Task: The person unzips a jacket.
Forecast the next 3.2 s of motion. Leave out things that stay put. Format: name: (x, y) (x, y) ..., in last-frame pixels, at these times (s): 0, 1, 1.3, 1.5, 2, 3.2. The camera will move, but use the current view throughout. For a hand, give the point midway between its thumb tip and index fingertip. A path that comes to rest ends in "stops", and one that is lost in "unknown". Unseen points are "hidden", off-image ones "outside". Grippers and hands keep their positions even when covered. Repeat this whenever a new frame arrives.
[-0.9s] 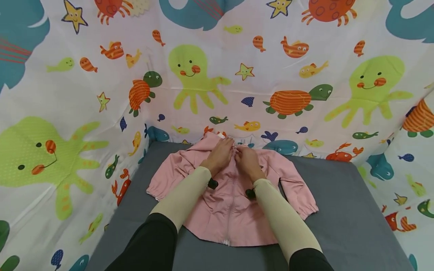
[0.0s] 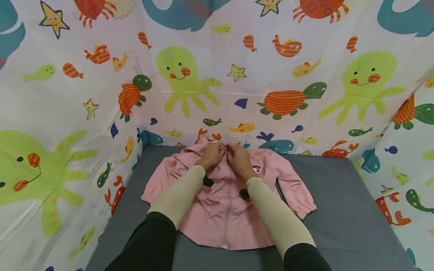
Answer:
pink child's jacket: (227, 194) (230, 188) (229, 184) (230, 186) (229, 187) (227, 188)
left hand: (228, 148) (212, 110) (203, 90) (206, 96) (206, 119) (207, 189)
right hand: (229, 149) (221, 189) (213, 231) (215, 235) (217, 230) (221, 205)

